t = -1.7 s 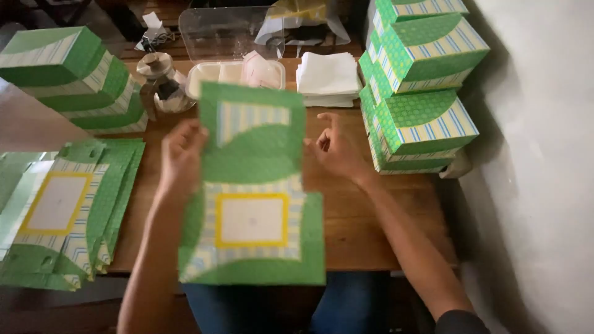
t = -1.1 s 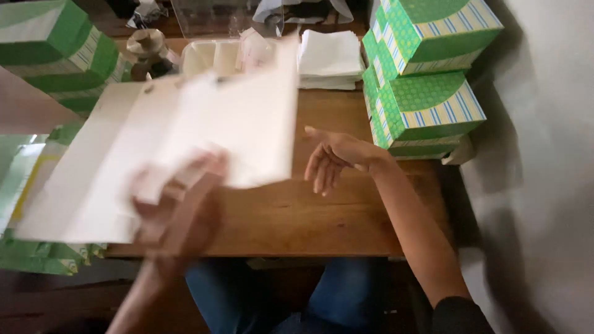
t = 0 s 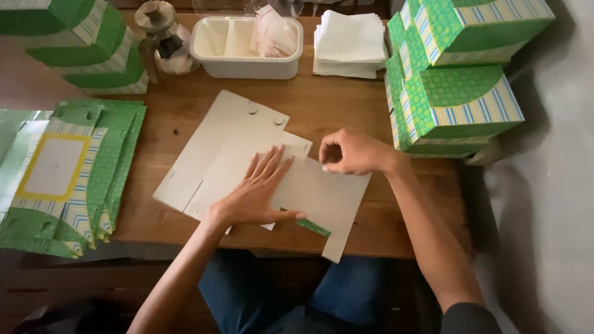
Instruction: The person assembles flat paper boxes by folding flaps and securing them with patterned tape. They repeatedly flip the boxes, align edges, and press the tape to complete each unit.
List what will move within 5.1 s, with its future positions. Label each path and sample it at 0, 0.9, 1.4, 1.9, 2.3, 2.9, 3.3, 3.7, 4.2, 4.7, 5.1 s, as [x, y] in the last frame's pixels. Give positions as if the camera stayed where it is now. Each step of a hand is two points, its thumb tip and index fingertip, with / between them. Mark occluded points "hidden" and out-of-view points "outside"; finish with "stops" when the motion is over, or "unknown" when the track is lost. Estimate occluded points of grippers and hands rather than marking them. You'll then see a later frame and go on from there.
flat green patterned paper box blank: [262, 176] [275, 170] [288, 172] [288, 164] stops
left hand: [302, 222]/[294, 160] [296, 191]/[307, 168] [307, 183]/[319, 168] [311, 160]/[316, 146] [307, 167]/[312, 135] [304, 177]/[307, 126] stops
right hand: [325, 170]/[325, 164] [332, 147]/[336, 151] [329, 164]/[339, 167] [311, 166]/[323, 170] [312, 171]/[316, 175] [314, 159]/[316, 139] [312, 164]/[316, 143] [310, 177]/[312, 139] [309, 189]/[309, 136] [310, 160]/[316, 138] [311, 173]/[314, 137]

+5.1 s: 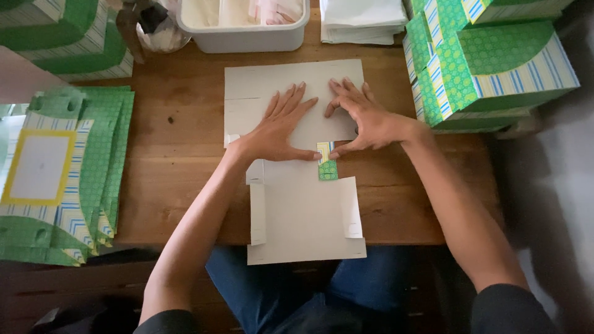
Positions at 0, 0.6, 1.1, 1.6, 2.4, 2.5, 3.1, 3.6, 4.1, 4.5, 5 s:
left hand: [321, 161]/[318, 101] [320, 161]/[318, 102] [320, 161]/[319, 102] [321, 161]/[319, 102] [321, 161]/[319, 102] [318, 160]/[315, 103] [280, 200]/[249, 169] [288, 220]/[270, 174] [267, 169]/[265, 159] [264, 160]/[257, 147] [265, 164]/[261, 145]
right hand: [327, 158]/[328, 116] [323, 172]/[323, 113] [323, 147]/[325, 117] [323, 156]/[325, 116] [328, 179]/[324, 116] [327, 173]/[324, 116] [330, 160]/[328, 120] [308, 163]/[285, 156] [286, 173]/[276, 163] [291, 172]/[276, 161] [287, 178]/[276, 140]

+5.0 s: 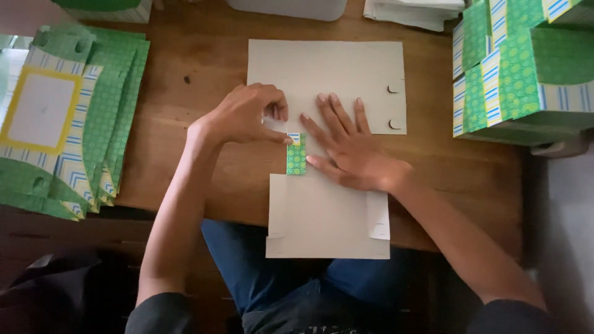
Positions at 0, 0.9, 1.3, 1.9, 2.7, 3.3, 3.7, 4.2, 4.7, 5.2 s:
flat green patterned paper box blank: [327, 142] [326, 143] [328, 142] [329, 143] [329, 144] [327, 143] [328, 144] [328, 141] [324, 143] [319, 163]
left hand: [285, 144]/[283, 122] [285, 135]/[285, 111] [285, 139]/[287, 113] [287, 177]/[294, 109] [290, 148]/[291, 103] [292, 180]/[298, 103] [287, 138]/[295, 105] [289, 167]/[294, 100] [275, 145]/[286, 109] [192, 23]/[223, 65]
right hand: [307, 162]/[300, 120] [300, 171]/[292, 130] [302, 171]/[292, 128] [300, 171]/[294, 131] [302, 172]/[292, 129] [300, 172]/[293, 131] [301, 172]/[292, 129] [304, 155]/[310, 135] [274, 164]/[309, 171] [311, 156]/[325, 178]

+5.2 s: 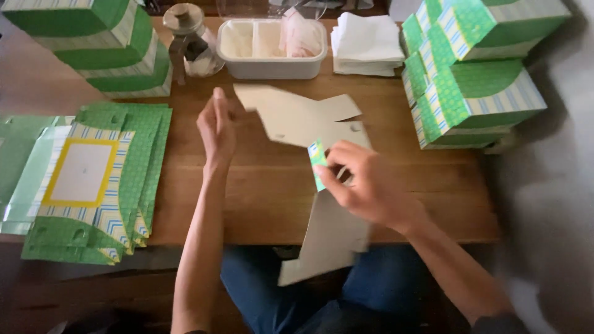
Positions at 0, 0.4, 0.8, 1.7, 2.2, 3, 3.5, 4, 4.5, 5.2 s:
flat green patterned paper box blank: [325, 172] [360, 145] [344, 151] [333, 163] [338, 161] [332, 162] stops
left hand: [216, 91]/[238, 118] [290, 120]/[301, 124] [266, 125]/[282, 122] [284, 131]/[274, 116] [361, 209]/[359, 146] [356, 209]/[367, 167] [355, 209]/[364, 176] [355, 208]/[361, 172] [354, 208]/[364, 177] [355, 208]/[365, 178]
right hand: [319, 167]/[331, 182] [397, 143]/[406, 168] [399, 137]/[401, 153] [377, 163]/[384, 165] [377, 162]/[375, 163] [372, 201]/[369, 176] [362, 170]/[358, 151] [356, 164]/[358, 142] [374, 205]/[369, 178] [364, 162]/[357, 149]

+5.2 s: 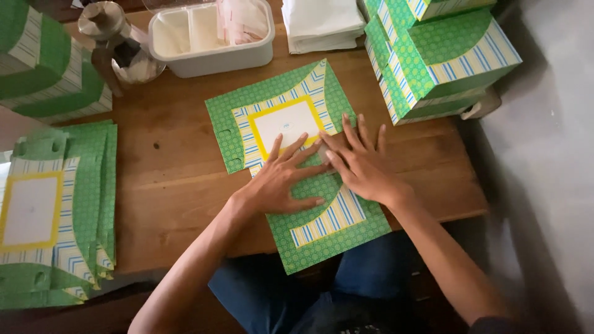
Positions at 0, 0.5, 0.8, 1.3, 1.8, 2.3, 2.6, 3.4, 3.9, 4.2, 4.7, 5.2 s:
left hand: [324, 204]/[332, 168] [323, 204]/[330, 168] [323, 204]/[331, 170] [322, 207]/[332, 172] [324, 207]/[332, 171] [322, 207]/[330, 171] [322, 208]/[330, 172] [261, 195]/[232, 178] [280, 201]/[247, 173] [281, 201]/[251, 173] [279, 194]/[244, 169] [284, 193]/[248, 163]
right hand: [327, 153]/[321, 137] [327, 166]/[320, 143] [339, 194]/[331, 167] [335, 174]/[328, 155] [325, 156]/[321, 135] [333, 185]/[328, 159] [342, 198]/[334, 170] [300, 158]/[285, 132] [303, 160]/[290, 135] stops

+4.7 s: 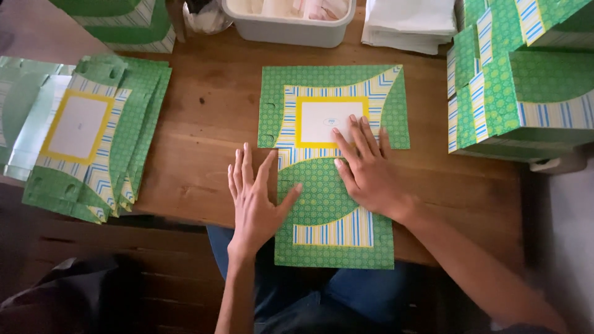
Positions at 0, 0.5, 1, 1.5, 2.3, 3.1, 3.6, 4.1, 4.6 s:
left hand: [303, 188]/[276, 153] [307, 189]/[282, 148] [318, 198]/[304, 161] [311, 196]/[306, 178] [313, 190]/[303, 161] [317, 209]/[305, 174] [316, 203]/[304, 172] [318, 170]/[305, 143] [315, 215]/[301, 177]
right hand: [337, 163]/[331, 132] [337, 161]/[332, 131] [328, 166]/[328, 131] [320, 180]/[306, 154] [320, 181]/[305, 163] [323, 180]/[306, 160] [323, 181]/[306, 163] [318, 182]/[306, 162] [325, 181]/[307, 159]

